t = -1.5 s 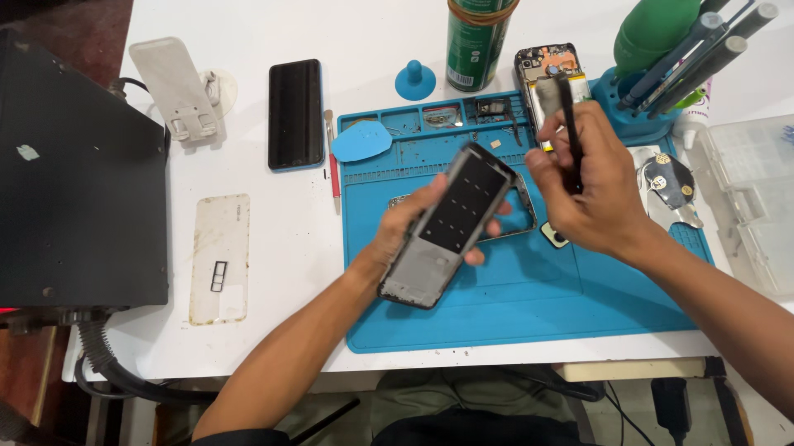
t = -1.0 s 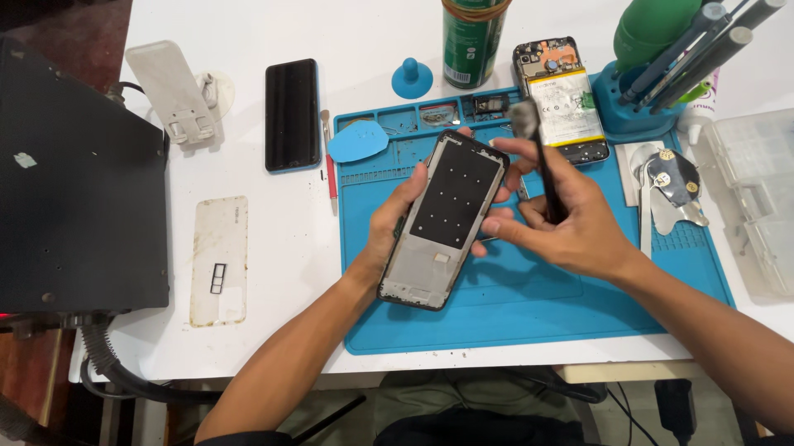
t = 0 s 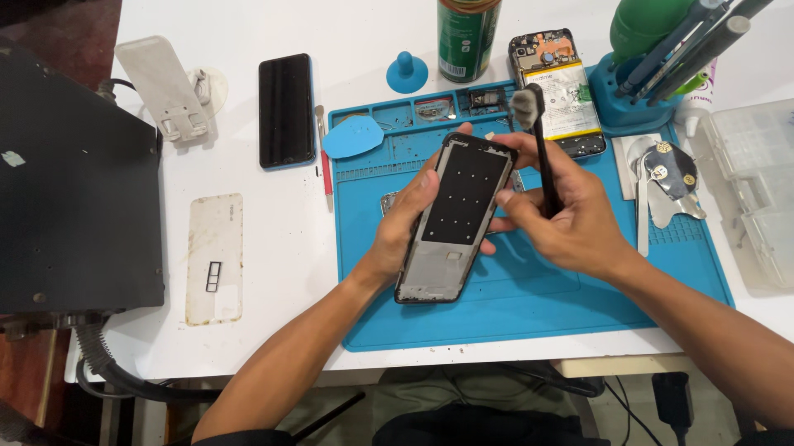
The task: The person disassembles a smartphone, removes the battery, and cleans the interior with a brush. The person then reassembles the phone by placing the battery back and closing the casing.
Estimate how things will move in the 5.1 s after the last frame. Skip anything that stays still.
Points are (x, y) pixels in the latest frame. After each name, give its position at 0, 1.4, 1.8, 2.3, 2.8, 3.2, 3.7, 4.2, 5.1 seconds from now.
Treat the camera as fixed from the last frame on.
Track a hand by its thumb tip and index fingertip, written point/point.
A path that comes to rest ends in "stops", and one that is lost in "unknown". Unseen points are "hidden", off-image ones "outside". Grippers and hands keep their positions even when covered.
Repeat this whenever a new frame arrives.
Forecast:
opened phone body with realme battery and grey-black front: (455, 219) (459, 224) (436, 203) (458, 211) (447, 206) (441, 201) (437, 198) (431, 197) (405, 179)
black-handled toothbrush: (545, 161) (550, 160) (501, 198) (521, 192) (496, 197) (483, 208) (488, 211) (487, 216) (519, 161)
left hand: (430, 175)/(465, 124) (435, 177)/(473, 131) (394, 156)/(462, 136) (420, 169)/(437, 114) (405, 166)/(415, 105) (398, 158)/(410, 104) (391, 159)/(403, 101) (380, 154)/(394, 101) (350, 143)/(430, 118)
right hand: (503, 197)/(499, 140) (516, 192)/(510, 151) (481, 245)/(486, 159) (492, 210)/(490, 188) (478, 252)/(475, 174) (472, 263)/(474, 169) (476, 245)/(475, 171) (474, 258)/(466, 166) (534, 173)/(522, 151)

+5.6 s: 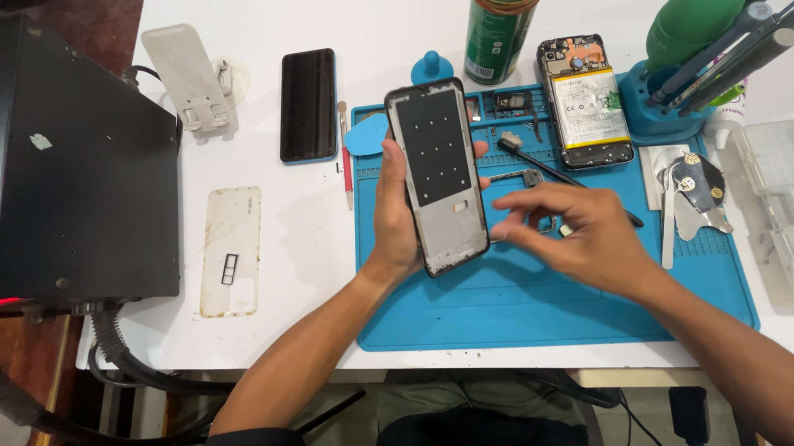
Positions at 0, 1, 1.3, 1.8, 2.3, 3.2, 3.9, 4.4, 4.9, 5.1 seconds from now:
opened phone body with realme battery and grey-black front: (438, 177) (471, 194) (472, 187) (444, 183) (444, 182) (445, 182) (476, 196) (463, 186) (461, 183) (470, 193)
left hand: (385, 143)/(457, 118) (428, 165)/(466, 117) (423, 152)/(491, 140) (389, 144)/(472, 123) (391, 153)/(468, 124) (390, 150)/(465, 130) (440, 193)/(446, 129) (420, 171)/(440, 106) (423, 160)/(433, 101) (460, 170)/(421, 120)
right hand: (506, 239)/(499, 210) (517, 246)/(531, 242) (527, 232)/(537, 231) (525, 197)/(531, 186) (489, 253)/(493, 247) (519, 226)/(510, 226) (504, 237)/(510, 230) (506, 225)/(523, 194) (481, 261)/(482, 212) (476, 296)/(487, 216)

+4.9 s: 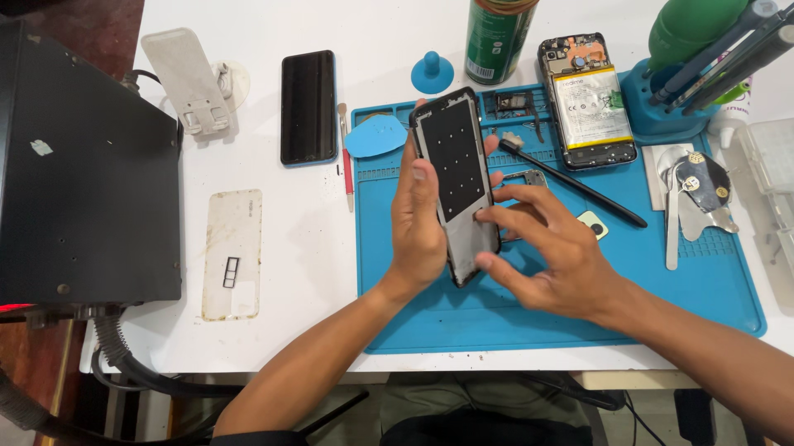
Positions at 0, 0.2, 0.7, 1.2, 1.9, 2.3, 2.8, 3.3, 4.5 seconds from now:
opened phone body with realme battery and grey-black front: (458, 186) (468, 196) (498, 161) (498, 160) (509, 163) (504, 156) (502, 155) (500, 153) (504, 159)
left hand: (419, 164)/(429, 104) (457, 173)/(418, 123) (478, 179)/(478, 134) (482, 183)/(478, 139) (499, 224)/(470, 130) (496, 213)/(467, 126) (496, 210)/(464, 123) (492, 210)/(457, 122) (482, 214)/(462, 130)
right hand: (480, 263)/(480, 215) (475, 299)/(485, 219) (524, 236)/(517, 169) (519, 223)/(522, 161) (537, 193)/(542, 164) (543, 185)/(556, 165) (548, 186)/(557, 171) (552, 184)/(568, 170) (538, 202)/(546, 181)

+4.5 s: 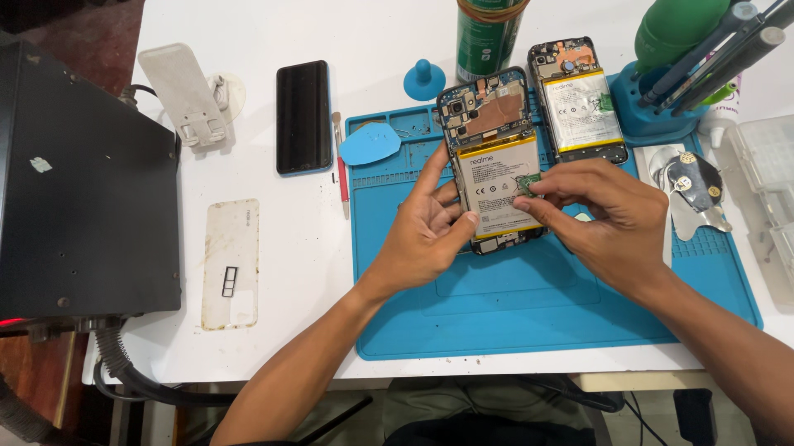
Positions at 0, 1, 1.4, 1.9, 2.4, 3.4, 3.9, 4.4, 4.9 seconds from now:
opened phone body with realme battery and grey-black front: (494, 162) (492, 159) (492, 159) (489, 160) (487, 156) (499, 166) (499, 169) (500, 165) (511, 161)
left hand: (474, 217)/(453, 134) (479, 215)/(454, 135) (481, 216)/(455, 136) (480, 216)/(455, 136) (472, 208)/(446, 136) (460, 194)/(465, 142) (475, 195)/(474, 153) (481, 198)/(478, 175) (498, 223)/(472, 147)
right hand: (528, 204)/(536, 183) (528, 204)/(537, 184) (526, 208)/(533, 175) (519, 204)/(518, 173) (541, 196)/(521, 168) (530, 203)/(524, 185) (527, 208)/(524, 190) (530, 205)/(530, 184) (534, 198)/(532, 179)

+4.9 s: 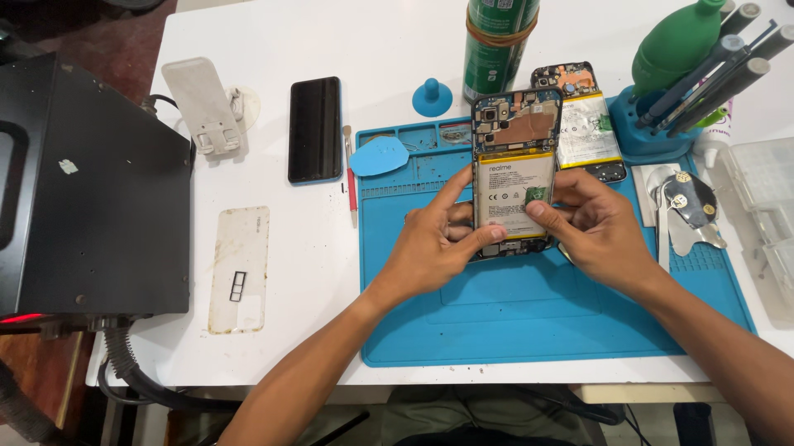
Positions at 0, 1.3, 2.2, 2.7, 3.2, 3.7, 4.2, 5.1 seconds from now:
opened phone body with realme battery and grey-black front: (515, 175) (593, 171) (556, 196) (518, 219) (493, 236) (479, 227) (473, 235) (477, 237)
hollow phone midframe with black shield: hidden (483, 226) (452, 164) (427, 126) (423, 132) (433, 126) (454, 123) (482, 160)
left hand: (502, 234)/(477, 161) (499, 253)/(475, 174) (422, 163)/(446, 148) (397, 147)/(416, 125) (398, 149)/(417, 123) (427, 166)/(429, 134) (459, 196)/(457, 177) (470, 213)/(473, 202)
right hand: (536, 211)/(534, 192) (556, 198)/(616, 116) (575, 180)/(564, 152) (532, 228)/(551, 151) (539, 202)/(535, 192) (518, 223)/(547, 219) (513, 231)/(536, 217) (517, 248)/(558, 140)

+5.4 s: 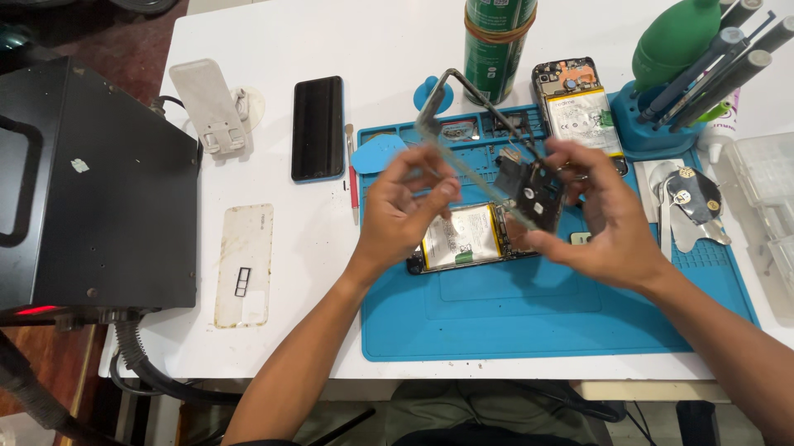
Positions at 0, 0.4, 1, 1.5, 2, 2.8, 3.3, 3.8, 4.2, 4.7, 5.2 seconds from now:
hollow phone midframe with black shield: (489, 159) (507, 165) (493, 195) (482, 232) (479, 232) (477, 232) (478, 238) (458, 239) (460, 240) (457, 239) (475, 225)
left hand: (450, 188)/(445, 152) (414, 169)/(407, 134) (398, 173)/(449, 192) (437, 286)/(442, 209) (441, 286)/(439, 206) (438, 287)/(437, 210) (435, 289)/(430, 217) (397, 279)/(405, 218) (399, 284)/(404, 219) (402, 280)/(414, 203) (443, 266)/(452, 210)
right hand: (531, 242)/(553, 145) (603, 163)/(533, 201) (584, 192)/(540, 172) (549, 265)/(524, 192) (542, 265)/(516, 187) (536, 266)/(505, 184) (505, 285)/(492, 193) (475, 275)/(459, 204) (446, 280)/(434, 211) (454, 286)/(436, 209) (526, 249)/(500, 186)

